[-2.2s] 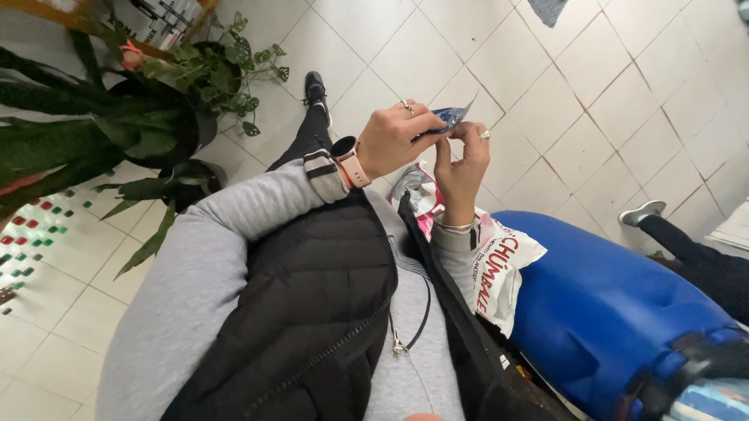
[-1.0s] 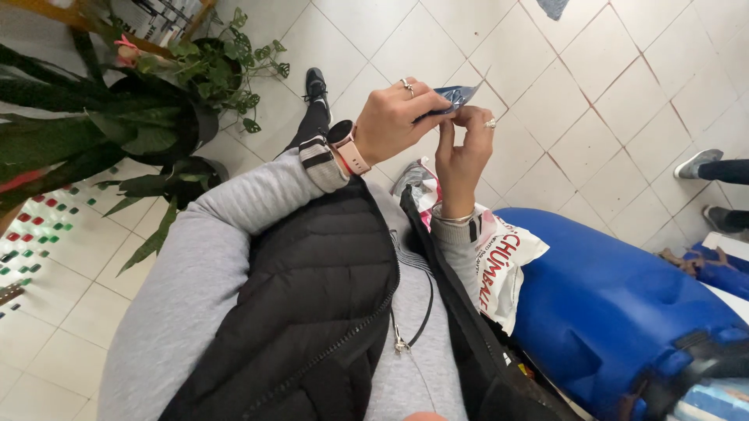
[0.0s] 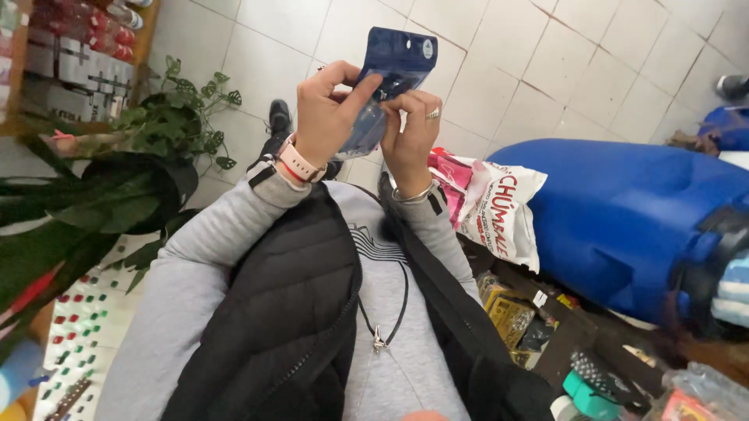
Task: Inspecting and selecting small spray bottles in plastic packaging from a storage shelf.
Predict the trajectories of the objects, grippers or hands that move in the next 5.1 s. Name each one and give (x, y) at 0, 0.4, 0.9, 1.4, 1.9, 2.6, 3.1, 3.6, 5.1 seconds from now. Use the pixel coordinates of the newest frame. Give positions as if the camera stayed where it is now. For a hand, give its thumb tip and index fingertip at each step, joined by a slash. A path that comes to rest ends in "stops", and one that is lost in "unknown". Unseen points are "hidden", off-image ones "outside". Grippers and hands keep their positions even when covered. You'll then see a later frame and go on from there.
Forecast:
navy blue travel bottle pouch: (384, 91) (403, 99) (436, 73) (479, 25) outside outside outside outside (497, 11)
left hand: (375, 78)/(369, 82) (394, 108)/(391, 101) (430, 60)/(424, 55) (487, 5)/(479, 3) outside outside outside outside outside
right hand: (389, 103)/(394, 102) (395, 118)/(407, 117) (423, 84)/(433, 88) (465, 29)/(469, 31) (466, 5)/outside outside outside outside (477, 6)/(487, 9)

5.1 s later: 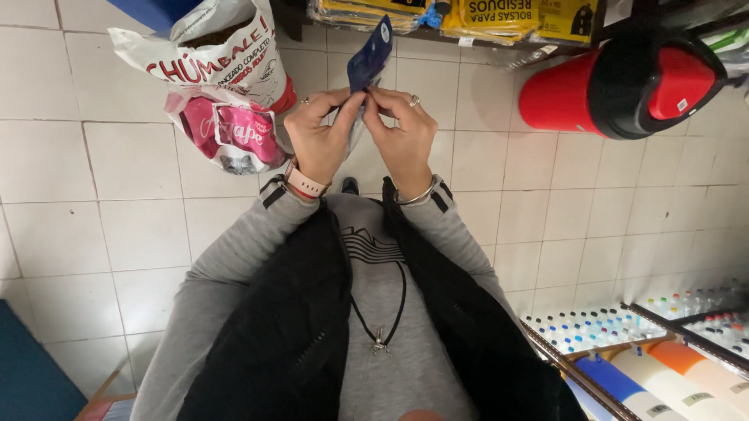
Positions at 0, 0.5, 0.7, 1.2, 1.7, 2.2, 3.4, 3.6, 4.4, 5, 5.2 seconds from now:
navy blue travel bottle pouch: (365, 77) (371, 75) (370, 79) (361, 76) (361, 92) (376, 64) (430, 70) (437, 67) (460, 20) (458, 22) (474, 40)
magenta travel bottle pouch: hidden hidden hidden hidden hidden hidden outside outside outside (428, 11) (442, 25)
left hand: (359, 96)/(354, 90) (362, 101)/(357, 92) (360, 101)/(354, 93) (352, 92)/(345, 89) (344, 86)/(339, 90) (359, 65)/(356, 67) outside outside outside outside outside
right hand: (367, 99)/(373, 90) (371, 101)/(378, 92) (373, 101)/(380, 92) (376, 101)/(379, 91) (372, 110)/(378, 80) (351, 124)/(365, 86) (420, 83)/(434, 65) (434, 77)/(443, 61) (487, 21)/outside (481, 23)/outside (500, 42)/(493, 15)

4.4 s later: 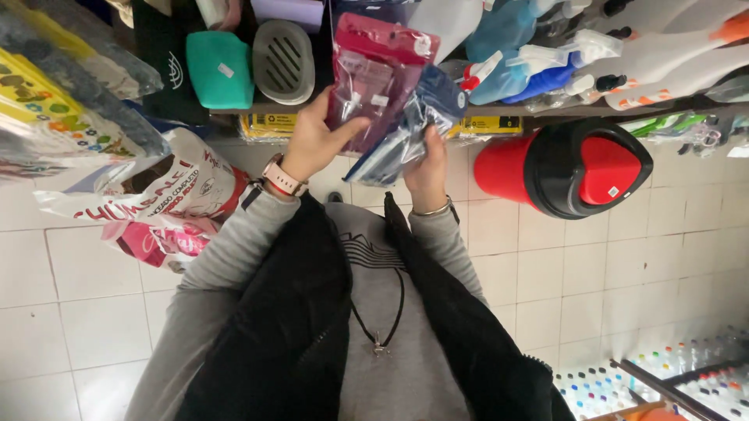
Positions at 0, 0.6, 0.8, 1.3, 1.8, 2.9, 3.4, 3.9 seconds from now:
navy blue travel bottle pouch: (410, 129) (409, 129) (424, 141) (431, 142) (394, 114) (345, 134) (296, 145) (306, 133)
magenta travel bottle pouch: (372, 82) (383, 125) (397, 132) (397, 132) (357, 93) hidden (333, 137) hidden
navy blue travel bottle pouch: hidden hidden hidden (355, 16) (330, 79) (295, 99) (232, 112) (253, 104)
left hand: (365, 122)/(350, 87) (379, 118)/(377, 102) (361, 31)/outside outside (312, 41)/(310, 67) (327, 99)/(324, 94) (252, 108)/(250, 106) (287, 107)/(282, 95)
right hand: (430, 129)/(424, 107) (426, 130)/(418, 108) (445, 141)/(436, 121) (451, 140)/(452, 110) (417, 102)/(407, 86) (356, 119)/(349, 109) unknown

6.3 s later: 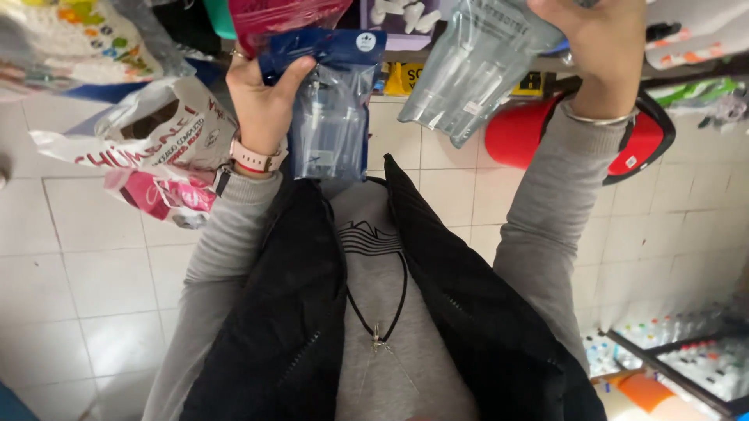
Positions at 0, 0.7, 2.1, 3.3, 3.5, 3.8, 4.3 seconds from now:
navy blue travel bottle pouch: (332, 110) (336, 100) (295, 104) (288, 110) (297, 99) (332, 91) (339, 86)
magenta travel bottle pouch: (287, 19) (250, 26) (351, 93) (341, 99) (350, 89) (378, 69) (254, 30)
grey-green travel bottle pouch: (474, 64) (474, 57) (453, 72) (449, 72) (451, 65) (486, 88) (430, 89)
left hand: (312, 61)/(304, 50) (306, 49)/(302, 43) (248, 33)/(267, 45) (248, 40)/(270, 54) (250, 37)/(267, 57) (278, 41)/(284, 42) (306, 47)/(299, 41)
right hand: outside (515, 19)/outside (506, 16)/(519, 2) (497, 20)/(510, 8) (498, 19)/(512, 11) (515, 20)/(525, 3) (451, 30)/(459, 21)

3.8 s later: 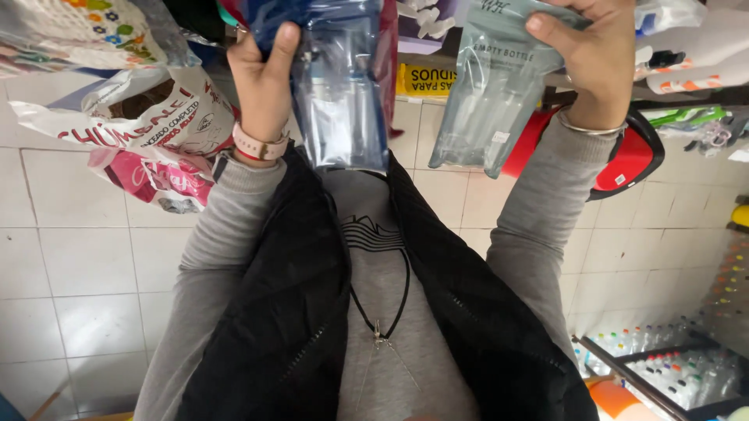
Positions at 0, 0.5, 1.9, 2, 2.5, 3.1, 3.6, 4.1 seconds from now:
navy blue travel bottle pouch: (339, 84) (347, 79) (338, 85) (340, 85) (346, 91) (357, 78) (374, 77) (395, 56)
magenta travel bottle pouch: hidden hidden hidden hidden hidden hidden (333, 97) (345, 69)
magenta travel bottle pouch: (387, 64) (264, 17) outside outside (316, 3) outside outside outside
grey-green travel bottle pouch: (494, 89) (438, 87) hidden hidden hidden hidden hidden hidden
left hand: (288, 30)/(293, 31) (317, 37)/(309, 31) (313, 47)/(306, 39) (315, 49)/(307, 43) (320, 52)/(314, 43) (326, 39)/(320, 27) (336, 48)/(332, 54) (340, 43)/(337, 39)
right hand: (527, 22)/(538, 5) (463, 28)/(472, 19) outside outside outside (382, 79)/(393, 44) (394, 66)/(384, 61) (430, 53)/(413, 36)

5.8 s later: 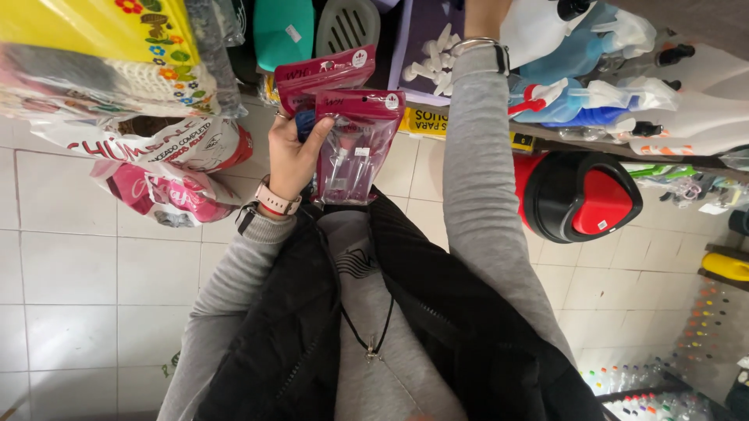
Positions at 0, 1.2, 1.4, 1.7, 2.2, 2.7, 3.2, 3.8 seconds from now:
magenta travel bottle pouch: (353, 145) (353, 141) (351, 130) (345, 118) (346, 121) (349, 118) (351, 115) (356, 109)
navy blue travel bottle pouch: (305, 123) (303, 119) (297, 116) (291, 109) (297, 114) (303, 116) (303, 114) (300, 98)
magenta travel bottle pouch: (324, 77) (321, 70) (309, 60) (303, 52) (315, 63) (322, 66) (321, 64) (307, 39)
left hand: (332, 122)/(329, 115) (331, 116)/(330, 116) (325, 110)/(324, 110) (319, 97)/(316, 96) (323, 101)/(318, 106) (328, 103)/(321, 105) (330, 100)/(319, 91) (325, 84)/(322, 107)

